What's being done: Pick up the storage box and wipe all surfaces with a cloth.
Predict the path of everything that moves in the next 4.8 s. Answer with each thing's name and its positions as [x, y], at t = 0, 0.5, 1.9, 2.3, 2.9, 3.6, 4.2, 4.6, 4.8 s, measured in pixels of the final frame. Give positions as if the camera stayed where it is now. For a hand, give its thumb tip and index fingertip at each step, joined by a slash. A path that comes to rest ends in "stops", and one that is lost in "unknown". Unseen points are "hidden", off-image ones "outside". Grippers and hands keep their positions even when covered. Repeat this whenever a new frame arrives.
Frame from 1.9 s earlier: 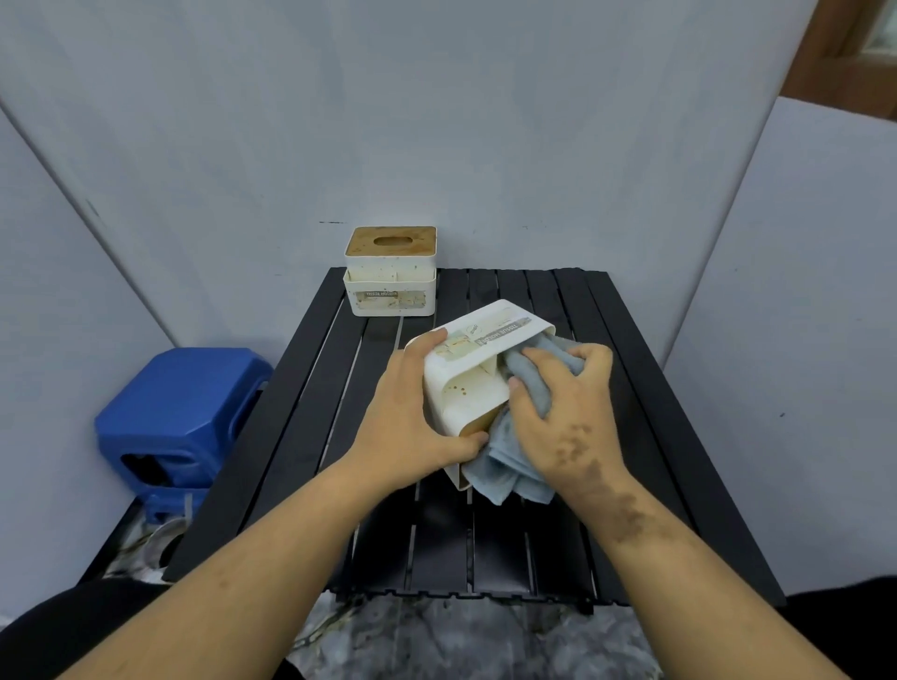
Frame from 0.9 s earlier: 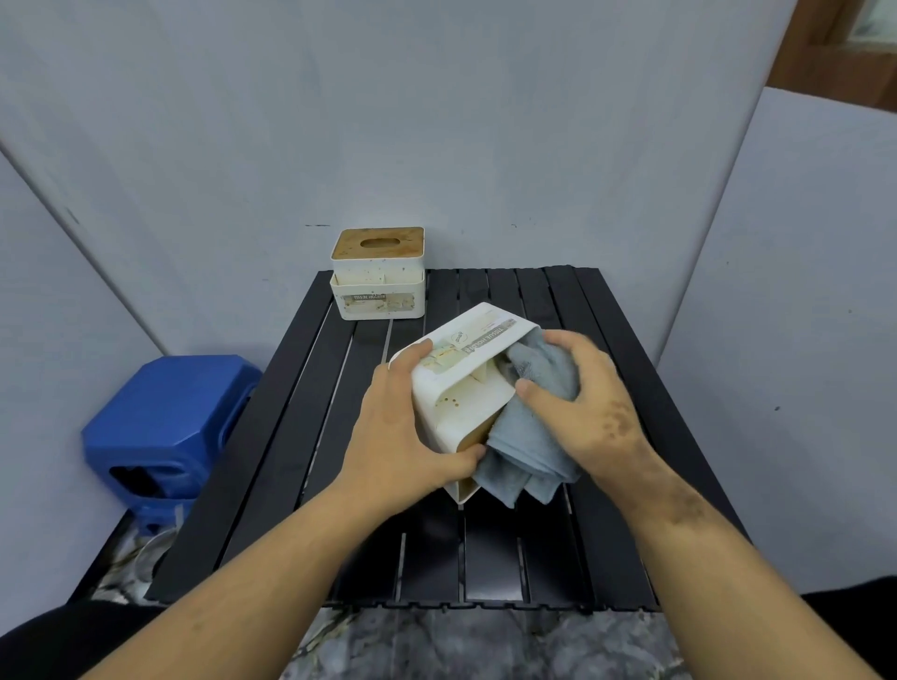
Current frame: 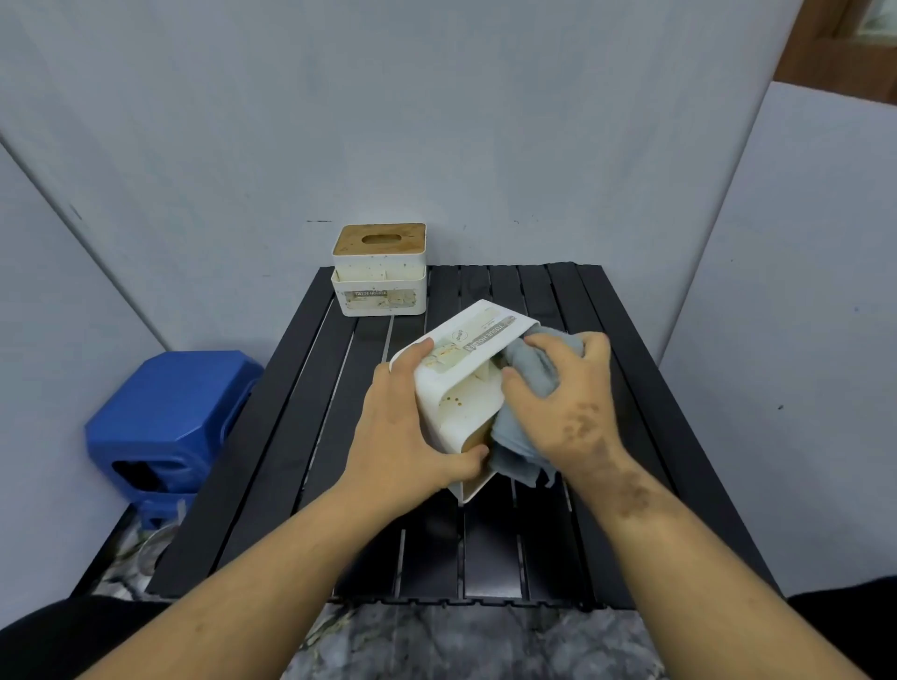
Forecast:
white storage box with wooden lid: [464, 388] [466, 387] [465, 391] [467, 391] [481, 389] [488, 390] [489, 392] [481, 389] [482, 388]
grey-blue cloth: [533, 404] [523, 425] [516, 449] [512, 453] [546, 437] [551, 456] [597, 412] [558, 387] [571, 388]
left hand: [485, 457]/[435, 344] [486, 455]/[433, 342] [486, 461]/[431, 340] [476, 468]/[448, 340] [471, 437]/[476, 337] [474, 435]/[478, 335] [472, 440]/[482, 337] [476, 436]/[481, 339] [476, 434]/[478, 338]
right hand: [507, 365]/[526, 337] [497, 396]/[509, 366] [492, 427]/[484, 381] [486, 434]/[481, 386] [518, 407]/[506, 365] [522, 440]/[512, 396] [572, 378]/[573, 343] [523, 350]/[515, 328] [540, 359]/[527, 332]

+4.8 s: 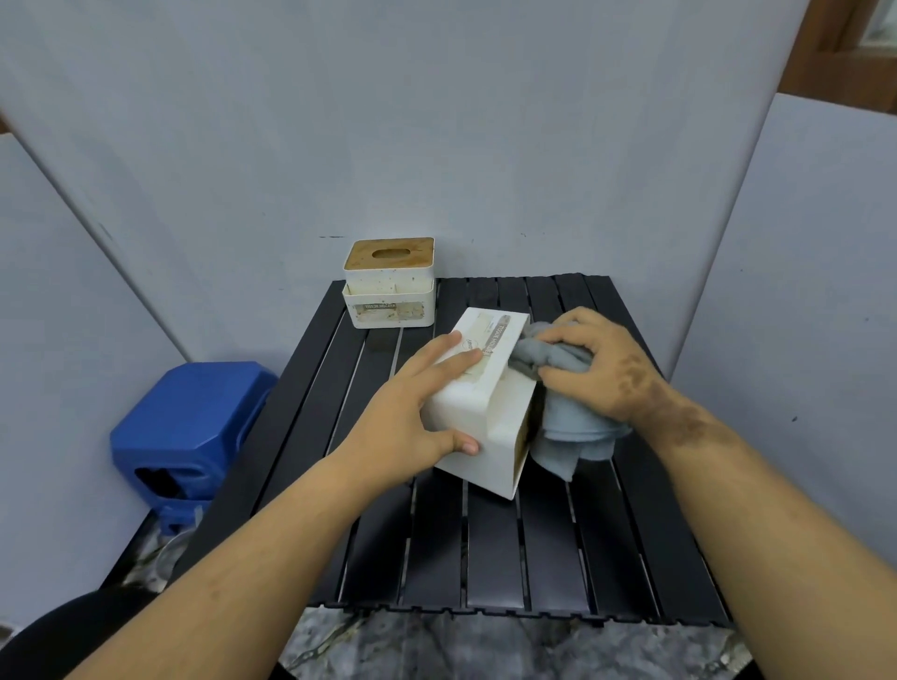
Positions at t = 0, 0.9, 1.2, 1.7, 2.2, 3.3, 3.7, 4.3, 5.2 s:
white storage box with wooden lid: [484, 400] [488, 399] [491, 405] [493, 405] [498, 406] [484, 391] [491, 354] [503, 364] [522, 378]
grey-blue cloth: [572, 400] [530, 458] [566, 462] [556, 458] [575, 487] [555, 442] [555, 380] [575, 401] [605, 425]
left hand: [478, 445]/[479, 351] [485, 449]/[482, 351] [486, 450]/[483, 351] [493, 451]/[492, 351] [493, 467]/[492, 348] [477, 381]/[438, 305] [490, 424]/[475, 317] [494, 388]/[483, 309] [560, 352]/[551, 308]
right hand: [541, 372]/[528, 345] [506, 418]/[495, 392] [544, 430]/[534, 397] [540, 416]/[541, 386] [583, 462]/[586, 419] [538, 420]/[555, 362] [541, 344]/[540, 301] [564, 369]/[549, 327] [612, 405]/[636, 360]

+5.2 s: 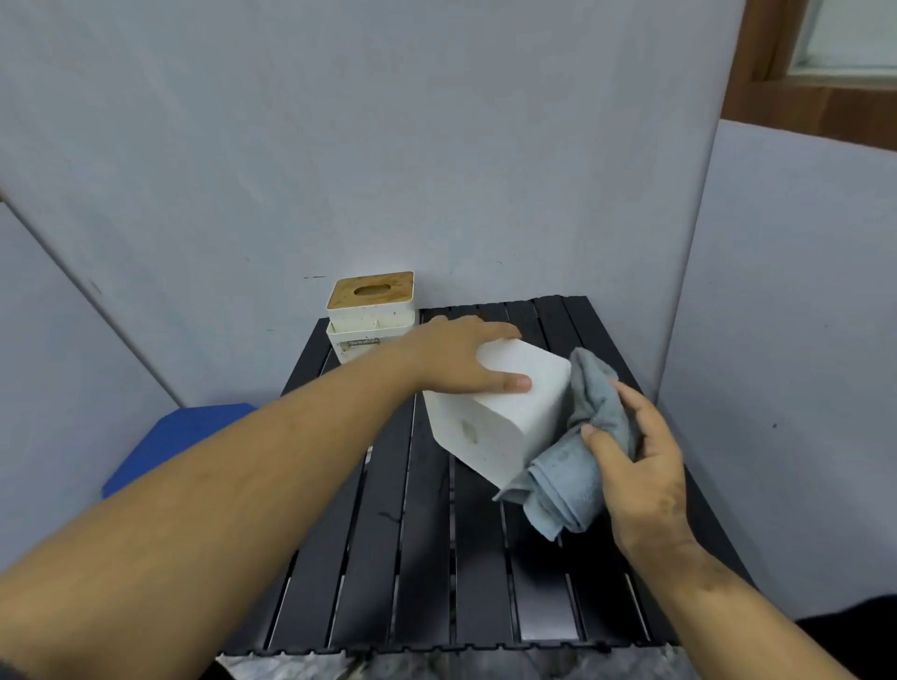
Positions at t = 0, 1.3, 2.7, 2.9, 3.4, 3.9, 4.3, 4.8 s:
white storage box with wooden lid: [498, 407] [437, 416] [408, 434] [404, 438] [395, 443] [375, 473] [372, 479] [364, 476]
grey-blue cloth: [577, 449] [484, 480] [490, 496] [487, 496] [485, 498] [440, 484] [432, 491] [412, 503]
left hand: [530, 380]/[522, 337] [457, 395]/[452, 343] [432, 427]/[459, 385] [427, 432]/[469, 373] [422, 460]/[478, 372] [378, 544]/[377, 404] [378, 543]/[380, 410] [373, 545]/[364, 400]
right hand: [583, 428]/[601, 384] [480, 457]/[497, 415] [492, 464]/[494, 425] [489, 465]/[491, 425] [484, 466]/[484, 423] [417, 504]/[398, 452] [417, 486]/[399, 445] [392, 475]/[380, 435]

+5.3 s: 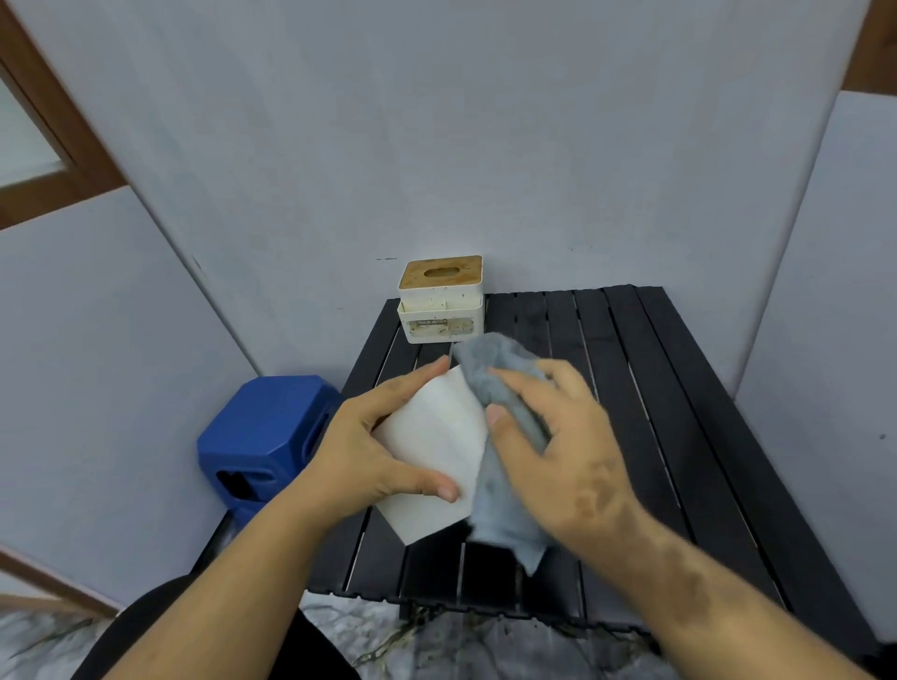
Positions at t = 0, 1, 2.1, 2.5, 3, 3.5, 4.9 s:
white storage box with wooden lid: [448, 442] [470, 454] [453, 418] [440, 415] [446, 416] [442, 407] [445, 426]
grey-blue cloth: [507, 444] [548, 443] [509, 430] [494, 448] [510, 449] [512, 413] [496, 427]
left hand: [465, 505]/[456, 364] [492, 427]/[445, 342] [478, 399]/[471, 332] [457, 392]/[447, 332] [463, 414]/[442, 341] [441, 409]/[422, 340] [449, 429]/[436, 355]
right hand: [491, 403]/[482, 369] [555, 408]/[555, 369] [498, 396]/[494, 362] [477, 416]/[470, 380] [503, 424]/[497, 387] [500, 368]/[495, 336] [481, 385]/[480, 351]

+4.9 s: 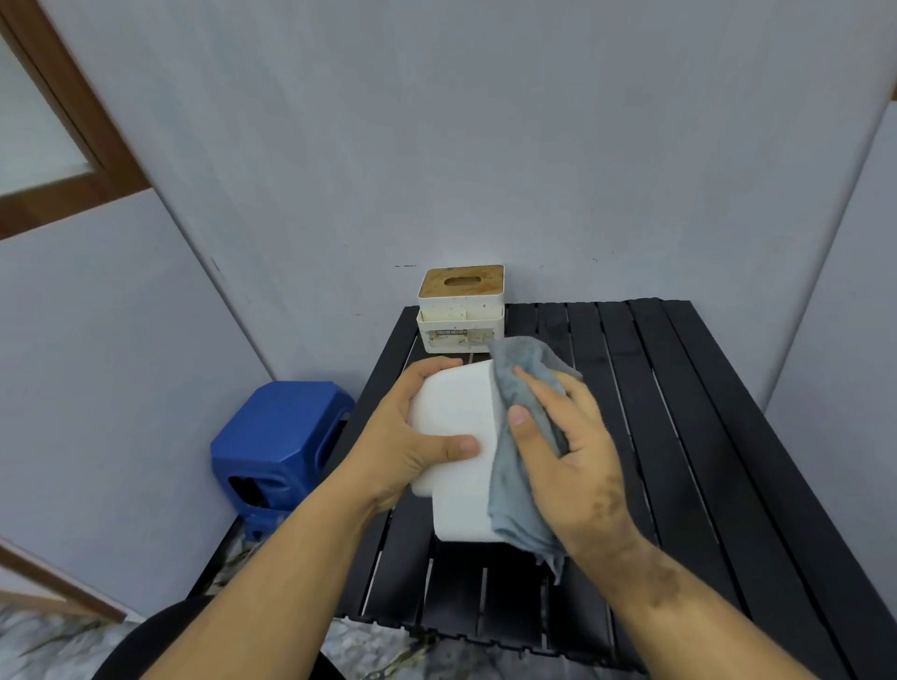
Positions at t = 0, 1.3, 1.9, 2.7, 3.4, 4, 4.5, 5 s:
white storage box with wooden lid: [472, 447] [471, 418] [487, 437] [509, 463] [515, 430] [517, 471] [523, 478] [522, 484]
grey-blue cloth: [528, 451] [547, 472] [577, 432] [574, 460] [553, 443] [580, 445] [601, 476] [581, 453]
left hand: [479, 452]/[463, 371] [461, 408]/[435, 361] [474, 473]/[443, 369] [493, 407]/[485, 369] [525, 445]/[480, 372] [519, 436]/[473, 350] [526, 499]/[511, 404] [535, 508]/[504, 401]
right hand: [513, 406]/[513, 370] [525, 456]/[522, 416] [574, 377]/[572, 349] [572, 426]/[568, 393] [519, 461]/[506, 419] [560, 416]/[560, 371] [572, 419]/[558, 394] [549, 412]/[538, 380]

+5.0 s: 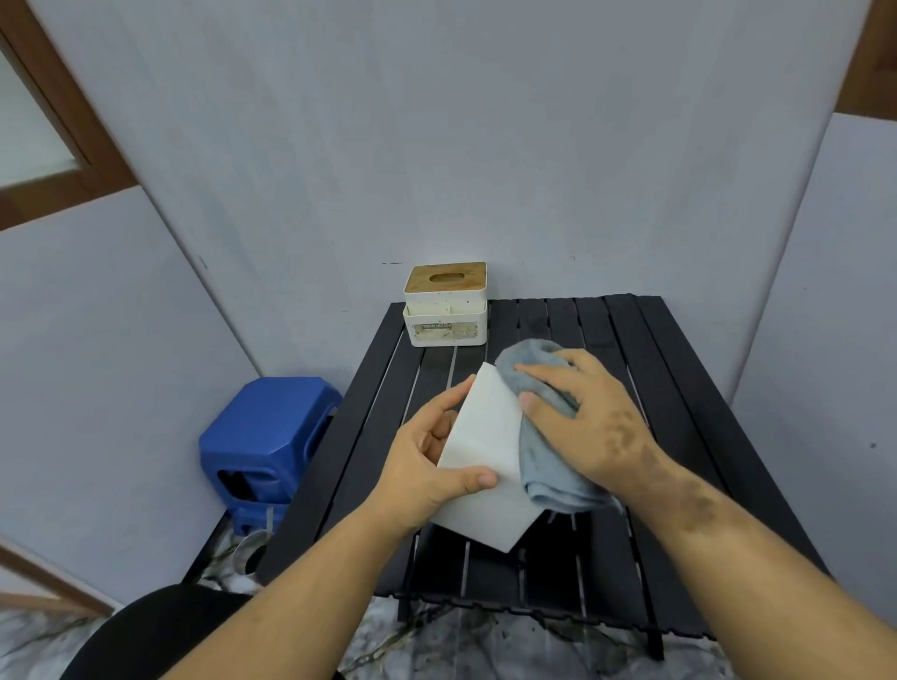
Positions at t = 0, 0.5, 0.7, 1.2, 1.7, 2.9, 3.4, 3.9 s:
white storage box with wooden lid: [499, 454] [495, 444] [491, 451] [490, 441] [470, 447] [584, 472] [529, 467] [511, 465]
grey-blue cloth: [552, 428] [546, 438] [542, 444] [548, 451] [535, 427] [690, 503] [655, 510] [665, 471]
left hand: [509, 472]/[484, 382] [474, 389]/[473, 371] [476, 421]/[472, 371] [473, 470]/[457, 381] [451, 475]/[438, 390] [583, 477]/[580, 396] [487, 502]/[537, 439] [422, 458]/[504, 432]
right hand: [524, 391]/[515, 363] [521, 415]/[508, 383] [518, 419]/[506, 386] [500, 495]/[482, 448] [534, 392]/[539, 347] [673, 450]/[684, 416] [622, 473]/[610, 430] [644, 431]/[637, 393]

